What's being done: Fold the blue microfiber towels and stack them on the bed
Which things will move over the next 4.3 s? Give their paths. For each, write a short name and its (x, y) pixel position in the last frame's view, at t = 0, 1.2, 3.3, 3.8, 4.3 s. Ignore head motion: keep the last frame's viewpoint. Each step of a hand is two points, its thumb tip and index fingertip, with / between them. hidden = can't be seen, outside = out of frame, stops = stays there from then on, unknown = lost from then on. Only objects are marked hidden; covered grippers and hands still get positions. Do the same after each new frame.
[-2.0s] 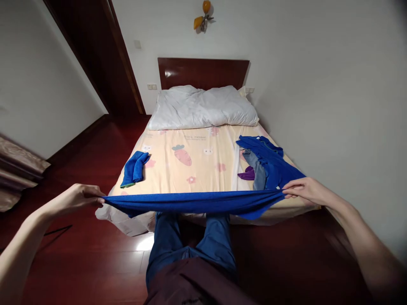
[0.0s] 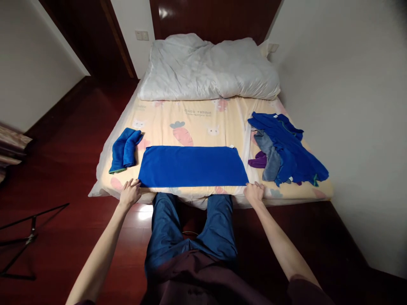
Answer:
left hand: (140, 187)/(144, 180) (169, 172)/(163, 163) unknown
right hand: (248, 186)/(245, 185) (207, 168)/(209, 161) (232, 150)/(237, 145) (237, 170)/(241, 164) (211, 211)/(211, 201)

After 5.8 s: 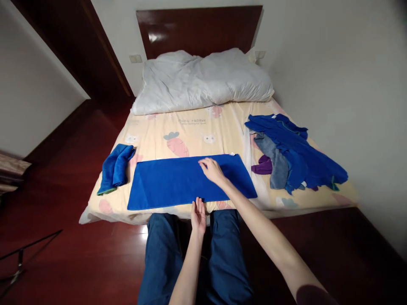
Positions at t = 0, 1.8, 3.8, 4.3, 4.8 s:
blue microfiber towel: (191, 180) (175, 160) (185, 177) (187, 182) (187, 185)
right hand: (201, 164)/(197, 164) (235, 112)/(235, 103) (210, 197)/(214, 197) (217, 204)/(217, 200) (214, 207)/(216, 200)

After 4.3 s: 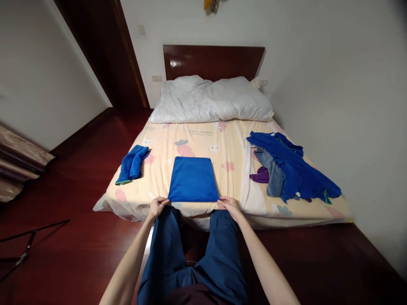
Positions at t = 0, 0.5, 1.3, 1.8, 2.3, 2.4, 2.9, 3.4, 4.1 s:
blue microfiber towel: (193, 180) (193, 182) (194, 185) (194, 185) (194, 185) (194, 185) (195, 177) (195, 175) (196, 171)
left hand: (170, 200)/(169, 201) (170, 202)/(167, 208) (176, 165)/(175, 168) (176, 159)/(176, 161) (177, 161)/(178, 160) (178, 161)/(177, 161) (177, 154)/(175, 157) unknown
right hand: (218, 201)/(219, 199) (216, 202)/(217, 199) (208, 167)/(210, 167) (209, 159)/(209, 164) (208, 162)/(209, 162) (208, 163)/(209, 161) (211, 157)/(213, 157) unknown

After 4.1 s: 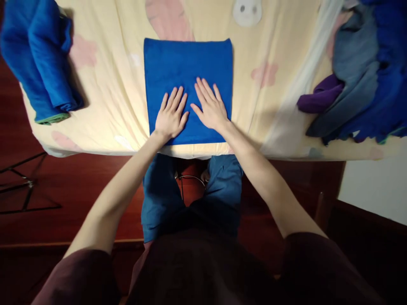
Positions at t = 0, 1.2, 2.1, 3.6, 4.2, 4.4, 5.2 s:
blue microfiber towel: (189, 89) (185, 103) (189, 128) (188, 127) (189, 120) stops
right hand: (195, 96)/(198, 77) (223, 135)/(226, 131) (232, 161)/(225, 154) (227, 156)/(221, 147) (229, 146)/(226, 139) (230, 145)/(226, 140) (228, 139)/(227, 135)

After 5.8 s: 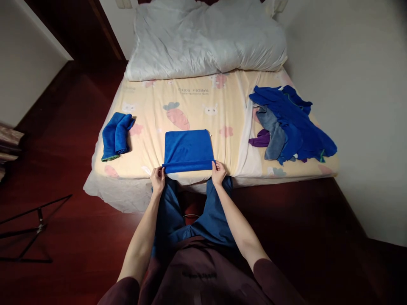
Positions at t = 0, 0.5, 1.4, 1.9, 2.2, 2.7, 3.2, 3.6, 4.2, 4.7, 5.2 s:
blue microfiber towel: (188, 152) (188, 152) (189, 152) (189, 149) (189, 150) (189, 159) stops
left hand: (164, 168)/(164, 168) (163, 171)/(162, 167) (172, 177)/(173, 165) (171, 170)/(171, 160) (167, 171)/(171, 162) (165, 179)/(170, 172) (166, 185)/(173, 175) (166, 177)/(167, 171) (166, 174)/(166, 169) (167, 174)/(165, 169) (169, 177)/(173, 170)
right hand: (214, 162)/(214, 162) (217, 163)/(217, 163) (211, 175)/(205, 166) (209, 169)/(207, 159) (210, 168)/(207, 160) (214, 175)/(208, 169) (216, 178)/(208, 170) (216, 172)/(216, 168) (215, 167)/(216, 166) (215, 168)/(217, 166) (217, 170)/(214, 165)

